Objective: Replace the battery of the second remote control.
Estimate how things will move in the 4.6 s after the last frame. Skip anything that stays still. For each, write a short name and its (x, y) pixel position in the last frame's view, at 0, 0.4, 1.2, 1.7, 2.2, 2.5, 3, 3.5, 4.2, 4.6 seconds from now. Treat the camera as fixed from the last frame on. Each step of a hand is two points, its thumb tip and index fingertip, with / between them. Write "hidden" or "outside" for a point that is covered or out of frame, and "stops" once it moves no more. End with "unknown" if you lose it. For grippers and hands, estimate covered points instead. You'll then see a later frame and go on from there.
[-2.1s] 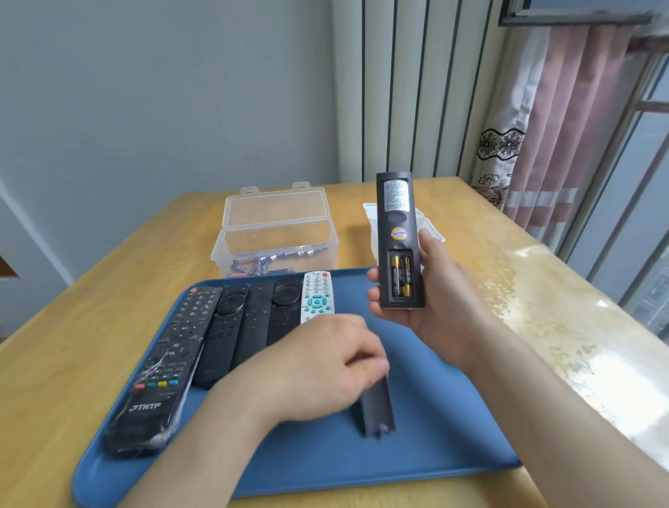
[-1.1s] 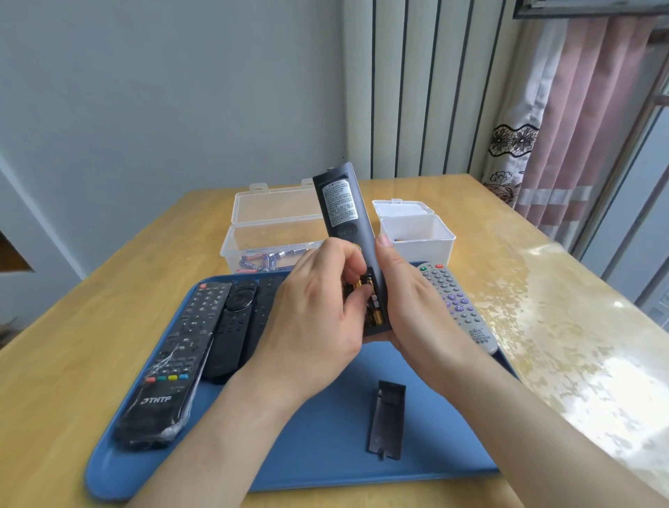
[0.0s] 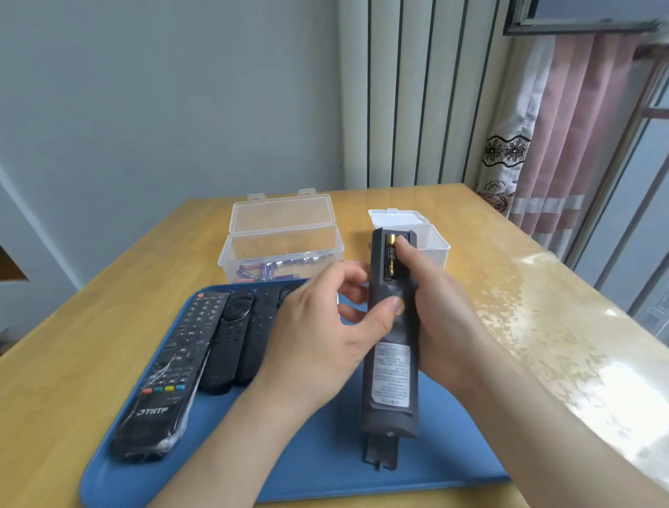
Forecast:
black-backed remote with white face: (393, 330) (384, 348) (376, 361) (389, 354) (419, 334) (444, 283) (442, 265) (375, 283) (358, 292) (363, 284)
black and gold battery: (390, 257) (358, 283) (332, 290) (338, 270) (365, 277) hidden hidden hidden hidden hidden
left hand: (404, 299)/(379, 282) (379, 301)/(359, 260) (350, 294)/(346, 251) (358, 275)/(347, 258) (356, 276)/(373, 274) (404, 236)/(407, 235) (408, 228)/(436, 215) (261, 224)/(286, 229) (286, 255)/(291, 255) (281, 263)/(295, 259)
right hand: (389, 240)/(355, 255) (371, 248)/(339, 276) (351, 257)/(322, 296) (345, 265)/(334, 285) (372, 272)/(374, 280) (403, 247)/(406, 237) (422, 224)/(414, 225) (336, 230)/(333, 237) (328, 234)/(327, 248) (350, 228)/(338, 235)

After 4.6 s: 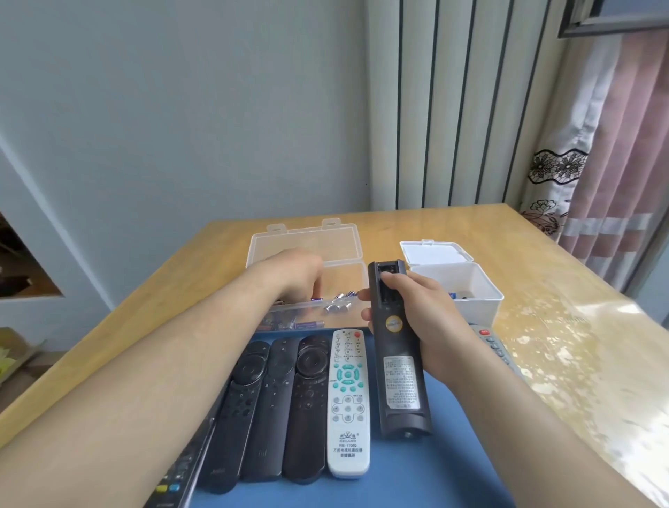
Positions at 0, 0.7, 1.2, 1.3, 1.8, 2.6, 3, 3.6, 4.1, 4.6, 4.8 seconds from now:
black-backed remote with white face: (397, 346) (406, 362) (442, 478) (441, 476) (444, 474) (426, 476) (415, 501) (406, 489) (413, 477) (415, 474) (407, 489)
purple battery: hidden (343, 280) (363, 376) (367, 374) (386, 390) (402, 375) (398, 376) (379, 378) (312, 383) (302, 380) (375, 394)
purple battery: hidden (297, 267) (310, 320) (313, 332) (330, 401) hidden hidden hidden hidden hidden hidden
left hand: (301, 306)/(316, 300) (315, 282)/(315, 255) (335, 344)/(368, 351) (341, 352)/(369, 355) (395, 413)/(392, 355) (395, 396)/(404, 354) (405, 398)/(399, 368) (398, 401)/(394, 343) (353, 349)/(375, 335) (349, 360)/(369, 366) (365, 355)/(362, 355)
right hand: (381, 276)/(367, 284) (346, 298)/(352, 286) (369, 385)/(369, 379) (376, 376)/(378, 369) (385, 366)/(383, 370) (434, 313)/(369, 351) (416, 325)/(352, 380) (376, 353)/(343, 372) (400, 330)/(347, 356) (408, 324)/(352, 353) (398, 330)/(347, 375)

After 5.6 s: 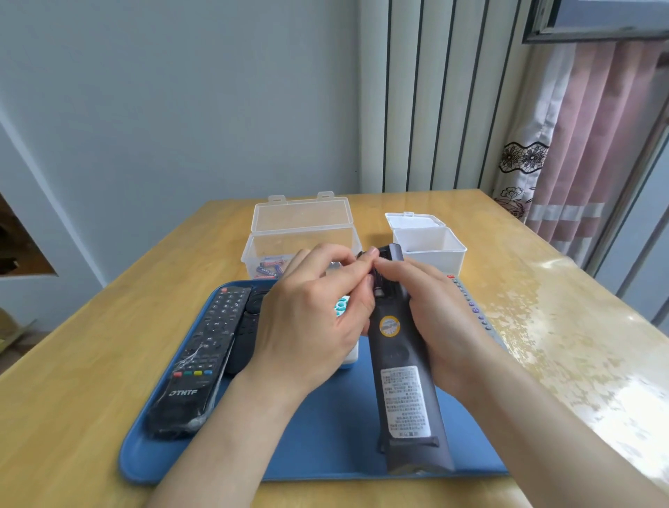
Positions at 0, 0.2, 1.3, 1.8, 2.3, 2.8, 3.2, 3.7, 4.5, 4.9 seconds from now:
black-backed remote with white face: (399, 353) (404, 343) (395, 359) (404, 344) (402, 348) (397, 350) (385, 359) (395, 370) (453, 337) (433, 365)
black battery cover: (399, 451) (399, 451) (399, 451) (399, 451) hidden hidden hidden hidden (402, 407) (371, 306)
purple battery: (376, 279) (382, 264) hidden (397, 263) (386, 265) (377, 281) (358, 282) (357, 306) (423, 275) (379, 290)
purple battery: hidden hidden hidden (374, 280) (392, 286) (388, 274) (367, 278) (368, 302) (432, 273) (390, 293)
left hand: (366, 268)/(374, 247) (364, 269)/(383, 238) (362, 290)/(383, 286) (374, 280)/(367, 260) (387, 289)/(388, 282) (395, 290)/(389, 270) (378, 302)/(369, 277) (376, 268)/(369, 299) (428, 381)/(408, 363) (374, 293)/(372, 266)
right hand: (366, 264)/(351, 271) (372, 264)/(366, 269) (366, 273)/(359, 285) (371, 265)/(373, 263) (406, 244)/(363, 260) (398, 238)/(361, 273) (371, 246)/(340, 280) (363, 244)/(320, 293) (415, 260)/(403, 270) (393, 247)/(355, 300)

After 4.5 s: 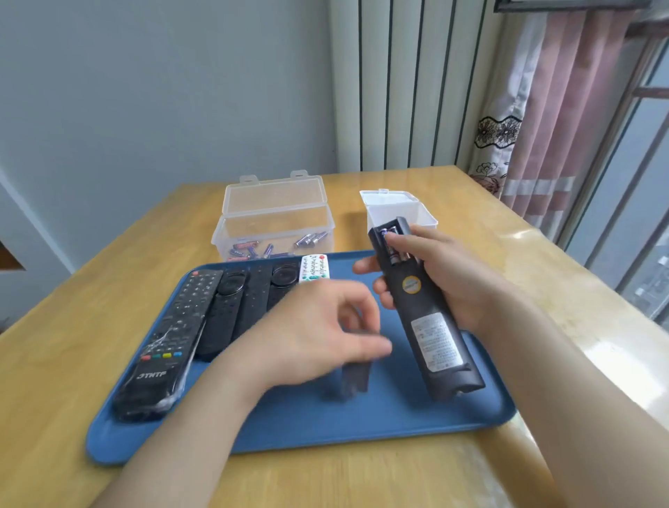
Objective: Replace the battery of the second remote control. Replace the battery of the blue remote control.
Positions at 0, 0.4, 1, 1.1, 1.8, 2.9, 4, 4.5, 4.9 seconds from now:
black-backed remote with white face: (420, 306) (394, 332) (366, 278) (363, 246) (388, 243) (391, 234) (400, 296) (394, 293) (393, 295)
black battery cover: (356, 369) (325, 272) (300, 267) (300, 259) (363, 284) (381, 281) hidden hidden hidden
purple battery: (390, 247) (344, 262) hidden hidden hidden hidden hidden hidden hidden
purple battery: (399, 244) (356, 265) hidden hidden hidden hidden hidden hidden hidden
blue remote with white face: (314, 272) (314, 272) (314, 272) (314, 272) (314, 272) (314, 272) (314, 272) (313, 283) (336, 285)
left hand: (394, 348)/(374, 332) (340, 266)/(336, 238) (309, 271)/(309, 253) (300, 259)/(303, 249) (381, 290)/(380, 259) (380, 308)/(380, 244) (413, 331)/(397, 272) (348, 320)/(325, 304) (340, 315)/(352, 262)
right hand: (381, 232)/(371, 243) (357, 219)/(320, 273) (395, 294)/(360, 271) (421, 260)/(389, 239) (392, 214)/(376, 225) (392, 208)/(373, 218) (391, 284)/(402, 282) (376, 298)/(364, 283) (371, 279)/(350, 277)

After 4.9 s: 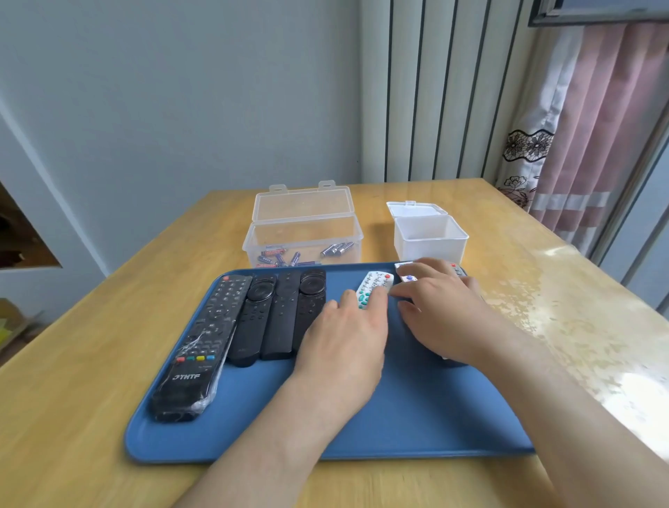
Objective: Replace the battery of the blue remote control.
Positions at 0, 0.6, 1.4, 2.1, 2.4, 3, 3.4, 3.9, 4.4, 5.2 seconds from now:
black-backed remote with white face: (426, 309) (439, 334) stops
blue remote with white face: (368, 296) (388, 255) (397, 252) (405, 242) (418, 235) (373, 249) (375, 252) (367, 258) (358, 262) (360, 257)
blue battery cover: hidden (378, 282) (393, 292) (342, 248) (378, 345) (386, 402) stops
dark blue battery: hidden hidden hidden (396, 273) (409, 258) (372, 280) (371, 278) (366, 289) (361, 293) (360, 263)
dark blue battery: hidden hidden hidden (403, 274) (417, 263) (383, 281) (381, 279) (375, 285) stops
left hand: (370, 327)/(384, 273) (363, 276)/(374, 243) (382, 296)/(390, 263) (366, 257)/(367, 258) (386, 348)/(394, 351) (377, 291)/(376, 267) (370, 288)/(368, 271) (363, 275)/(361, 260) (349, 272)/(350, 256) (360, 266)/(346, 219)
right hand: (401, 291)/(379, 288) (369, 266)/(348, 263) (389, 268)/(358, 255) (393, 257)/(376, 250) (411, 250)/(391, 246) (384, 240)/(351, 247) (385, 241)/(353, 252) (374, 244)/(346, 259) (370, 248)/(342, 270) (369, 273)/(341, 269)

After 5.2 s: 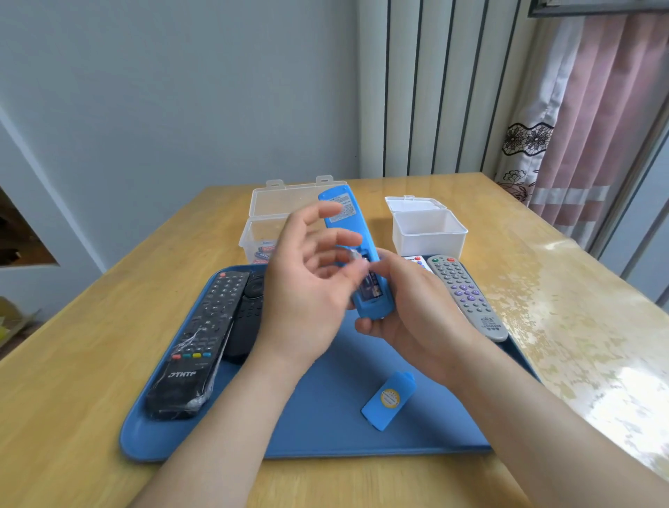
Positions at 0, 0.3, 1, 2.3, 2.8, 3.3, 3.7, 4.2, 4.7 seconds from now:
blue remote with white face: (356, 251) (338, 268) (391, 298) (385, 303) (426, 290) (478, 231) (445, 230) (368, 255) (379, 248)
dark blue battery: (372, 283) (367, 263) (393, 258) (369, 250) (347, 251) (415, 204) hidden hidden hidden
left hand: (357, 260)/(342, 212) (294, 239)/(337, 219) (401, 277)/(387, 276) (380, 254)/(380, 253) (364, 227)/(367, 230) (422, 168)/(440, 162) (327, 189)/(349, 189) (296, 224)/(306, 237) (337, 239)/(335, 236)
right hand: (366, 268)/(338, 264) (360, 265)/(350, 255) (386, 243)/(368, 248) (373, 259)/(366, 256) (424, 238)/(411, 236) (481, 203)/(470, 194) (415, 201)/(416, 198) (336, 226)/(343, 226) (358, 214)/(361, 212)

